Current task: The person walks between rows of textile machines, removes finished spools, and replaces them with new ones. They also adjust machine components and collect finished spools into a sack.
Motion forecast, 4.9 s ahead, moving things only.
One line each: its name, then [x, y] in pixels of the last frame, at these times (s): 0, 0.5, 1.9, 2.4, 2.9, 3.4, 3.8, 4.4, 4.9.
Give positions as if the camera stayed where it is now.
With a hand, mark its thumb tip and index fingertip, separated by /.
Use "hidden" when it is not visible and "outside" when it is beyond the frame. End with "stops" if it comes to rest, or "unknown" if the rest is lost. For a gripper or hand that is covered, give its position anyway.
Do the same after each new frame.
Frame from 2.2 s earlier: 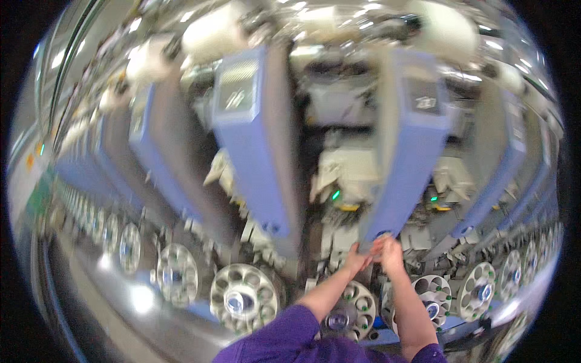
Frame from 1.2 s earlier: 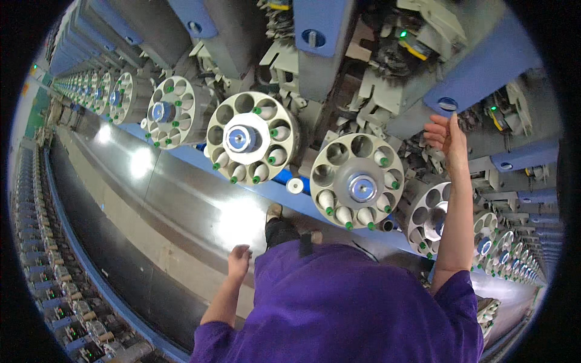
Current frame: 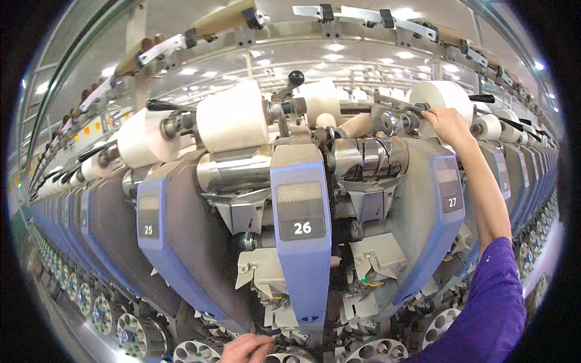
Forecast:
brown cardboard cone: [354, 126] [354, 126] outside [349, 17] [350, 21] [350, 21] [350, 21] hidden hidden
brown cardboard cone: [326, 123] [326, 123] [327, 136] [415, 18] outside [336, 11] hidden hidden hidden
cradle arm with black handle: [418, 109] [422, 117] [430, 121] [430, 121] [430, 121] [430, 121] [430, 121] [422, 114] hidden
left hand: [267, 348]/[269, 343] [345, 190]/[347, 180] outside [339, 19]/[340, 7] [266, 5]/[263, 4] [242, 96]/[242, 88] [192, 166]/[194, 158] [254, 294]/[253, 280] outside
right hand: [424, 114]/[432, 119] [429, 127]/[432, 121] [339, 141]/[328, 130] [429, 37]/[413, 13] outside outside [436, 91]/[424, 64] [435, 118]/[430, 116] [462, 349]/[454, 343]

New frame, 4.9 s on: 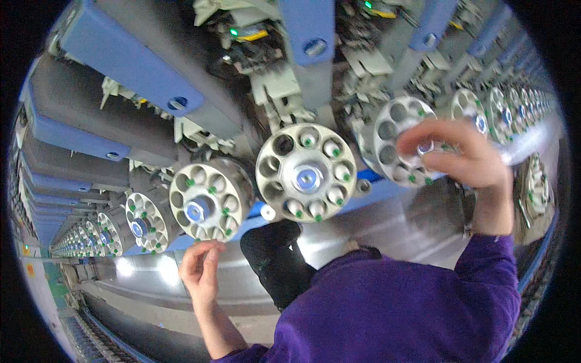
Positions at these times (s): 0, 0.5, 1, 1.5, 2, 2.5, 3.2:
brown cardboard cone: [363, 187] [369, 188] [241, 153] [268, 61] outside hidden hidden
blue rotary switch knob: [315, 47] [315, 47] [315, 47] [315, 47] [315, 47] [315, 47] [332, 56]
left hand: [214, 251]/[213, 245] [324, 244]/[325, 237] [212, 119]/[231, 107] [277, 81]/[256, 35] unknown
right hand: [430, 164]/[415, 146] [362, 197]/[372, 175] [257, 78]/[282, 76] [239, 3]/[236, 14] unknown

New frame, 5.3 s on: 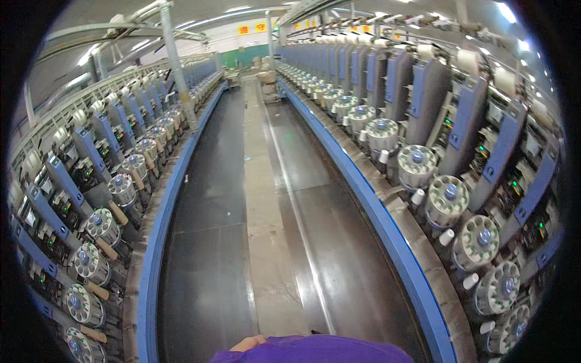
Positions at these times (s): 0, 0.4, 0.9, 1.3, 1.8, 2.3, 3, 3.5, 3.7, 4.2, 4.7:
left hand: [268, 335]/[263, 336] [228, 297]/[227, 299] [230, 264]/[230, 266] [215, 201]/[216, 207] [216, 174]/[216, 178] [210, 125]/[209, 127] [214, 114]/[213, 117] [227, 104]/[227, 105] [227, 103]/[226, 104] [239, 84]/[238, 85] [246, 79]/[246, 81]
right hand: [405, 356]/[403, 359] [385, 308]/[386, 309] [317, 182]/[320, 185] [318, 194]/[320, 196] [262, 121]/[264, 124] [282, 134]/[285, 136] [257, 108]/[260, 110] [258, 90]/[260, 92] [252, 85]/[252, 86] [259, 78]/[261, 80] [261, 79]/[263, 81]

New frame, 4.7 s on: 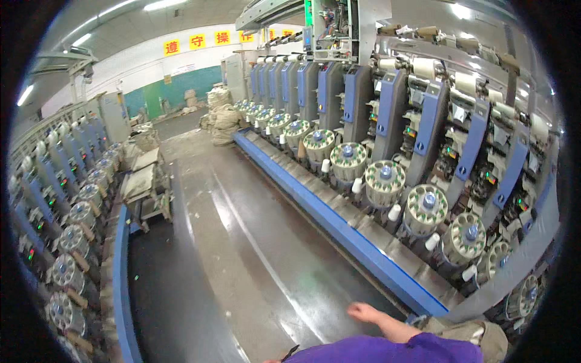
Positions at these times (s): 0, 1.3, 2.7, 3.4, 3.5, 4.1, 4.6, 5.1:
small white yarn spool: hidden hidden [337, 58] [334, 58] [334, 58] [324, 58] [338, 58] [327, 58]
left hand: [267, 362]/outside [250, 160]/[251, 164] [338, 55]/[340, 54] [336, 58]/[337, 56] [337, 57]/[337, 55] [324, 71]/[324, 71] [340, 57]/[340, 52] [328, 63]/[328, 61]
right hand: [348, 316]/[350, 314] [278, 162]/[277, 165] [328, 121]/[328, 124] stops

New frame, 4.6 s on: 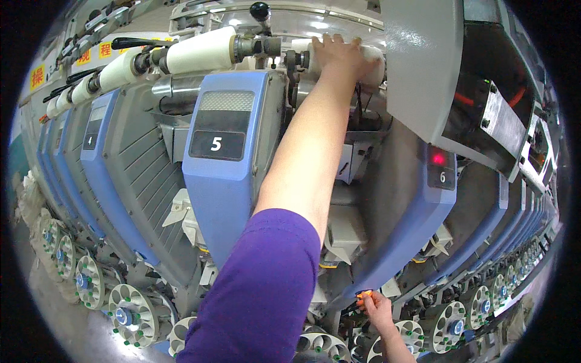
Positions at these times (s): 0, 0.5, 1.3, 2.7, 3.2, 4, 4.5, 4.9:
left hand: [374, 65]/[359, 41] [333, 86]/[334, 73] [386, 115]/[389, 99] [327, 20]/outside [342, 9]/outside outside unknown

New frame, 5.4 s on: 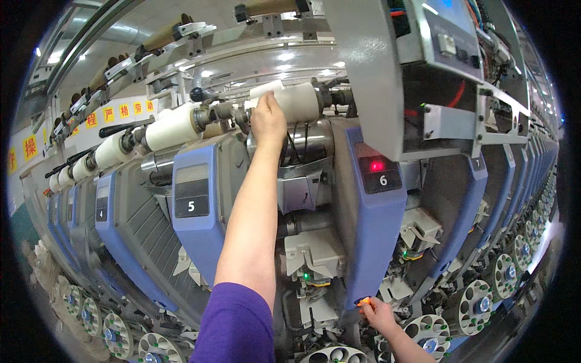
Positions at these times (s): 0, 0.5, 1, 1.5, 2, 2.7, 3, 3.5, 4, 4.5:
left hand: [268, 94]/[271, 93] [245, 76]/[255, 75] [230, 91]/[243, 91] [295, 93]/[285, 86] [282, 107]/[282, 103] [279, 79]/[283, 82] [290, 80]/[280, 75] [282, 83]/[281, 91] [303, 36]/[315, 44] [274, 316]/[288, 330]

